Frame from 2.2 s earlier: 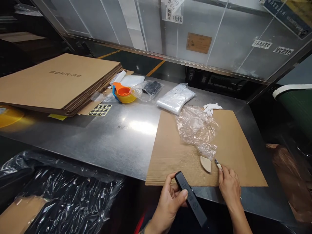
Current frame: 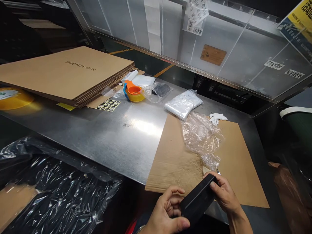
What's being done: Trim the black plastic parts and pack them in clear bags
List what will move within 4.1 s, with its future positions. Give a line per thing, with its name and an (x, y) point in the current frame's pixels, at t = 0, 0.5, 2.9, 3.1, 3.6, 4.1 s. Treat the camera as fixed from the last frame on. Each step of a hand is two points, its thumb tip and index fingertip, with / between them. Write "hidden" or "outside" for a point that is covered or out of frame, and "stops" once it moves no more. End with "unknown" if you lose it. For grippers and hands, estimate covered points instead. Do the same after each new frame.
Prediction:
black plastic part: (198, 199) (198, 198) (191, 169) (191, 177) (188, 176) (188, 176)
small clear plastic bag: hidden hidden (215, 165) (212, 182) (195, 170) (183, 162)
left hand: (187, 225)/(184, 197) (188, 222)/(186, 197) (190, 164)/(186, 150) (202, 166)/(200, 150) (191, 167)/(188, 176) (172, 158)/(176, 153)
right hand: (210, 182)/(204, 181) (210, 182)/(204, 181) (211, 153)/(208, 158) (209, 177)/(206, 177) (199, 171)/(205, 177) (195, 169)/(190, 167)

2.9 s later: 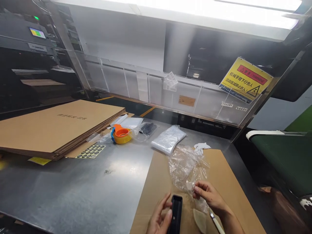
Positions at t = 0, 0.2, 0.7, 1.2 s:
black plastic part: (175, 213) (175, 223) stops
small clear plastic bag: (199, 201) (195, 223) (180, 213) (169, 207)
left hand: (173, 205)/(170, 190) (183, 205)/(182, 186) (175, 210)/(174, 225) (156, 204)/(161, 196)
right hand: (193, 187)/(193, 194) (190, 217)/(190, 219) (184, 213)/(191, 221) (181, 212)/(176, 212)

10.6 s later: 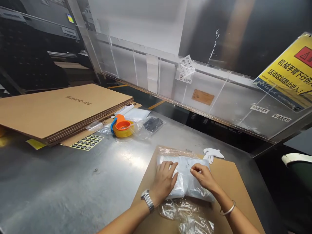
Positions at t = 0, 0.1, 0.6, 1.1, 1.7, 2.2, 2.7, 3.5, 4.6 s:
utility knife with pale handle: hidden hidden hidden hidden hidden outside (211, 225) (199, 181) (185, 173)
left hand: (177, 174)/(179, 164) (175, 174)/(176, 168) (172, 168)/(172, 173) (170, 161)/(170, 167) (174, 175)/(177, 176) (175, 171)/(175, 178) (177, 172)/(175, 176) (169, 164)/(169, 165) (168, 163)/(168, 164)
right hand: (191, 168)/(192, 175) (192, 169)/(192, 175) (193, 176)/(193, 181) (170, 172)/(171, 173) (187, 165)/(185, 161) unknown

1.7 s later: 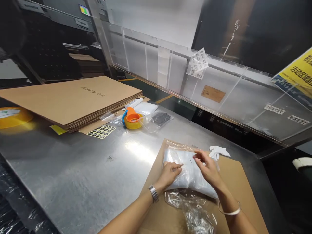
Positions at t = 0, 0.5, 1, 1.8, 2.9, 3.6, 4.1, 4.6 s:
utility knife with pale handle: hidden outside (217, 218) (205, 176) (192, 168) (193, 169) (193, 169) (196, 164)
left hand: (182, 168)/(184, 169) (183, 165)/(182, 171) (185, 166)/(183, 170) (178, 157)/(177, 159) (176, 157)/(176, 157) (176, 155)/(176, 157) (174, 153)/(175, 155) (179, 146)/(180, 148)

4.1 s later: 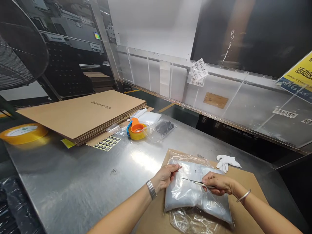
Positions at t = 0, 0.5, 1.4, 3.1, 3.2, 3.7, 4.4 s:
utility knife with pale handle: (200, 183) (203, 177) (202, 164) (232, 164) (242, 196) (236, 214) (225, 200)
wrapped pack of clear bags: (196, 190) (195, 188) (197, 185) (195, 184) (195, 183) (195, 184) (199, 188)
left hand: (179, 164)/(180, 167) (183, 157)/(184, 159) (196, 168)/(188, 157) (213, 182)/(211, 184) (215, 177)/(213, 178) (217, 178)/(216, 179) (217, 178)/(215, 181)
right hand: (201, 183)/(205, 192) (208, 180)/(214, 187) (197, 173)/(199, 171) (232, 168)/(228, 175) (249, 201)/(244, 212) (244, 225)/outside (233, 207)/(237, 222)

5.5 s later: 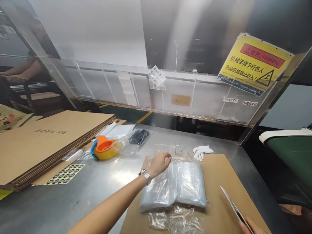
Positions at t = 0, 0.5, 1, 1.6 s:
utility knife with pale handle: (238, 212) hidden hidden outside
left hand: (173, 157)/(173, 155) (173, 167)/(172, 168) (159, 166)/(156, 158) (155, 167)/(152, 161)

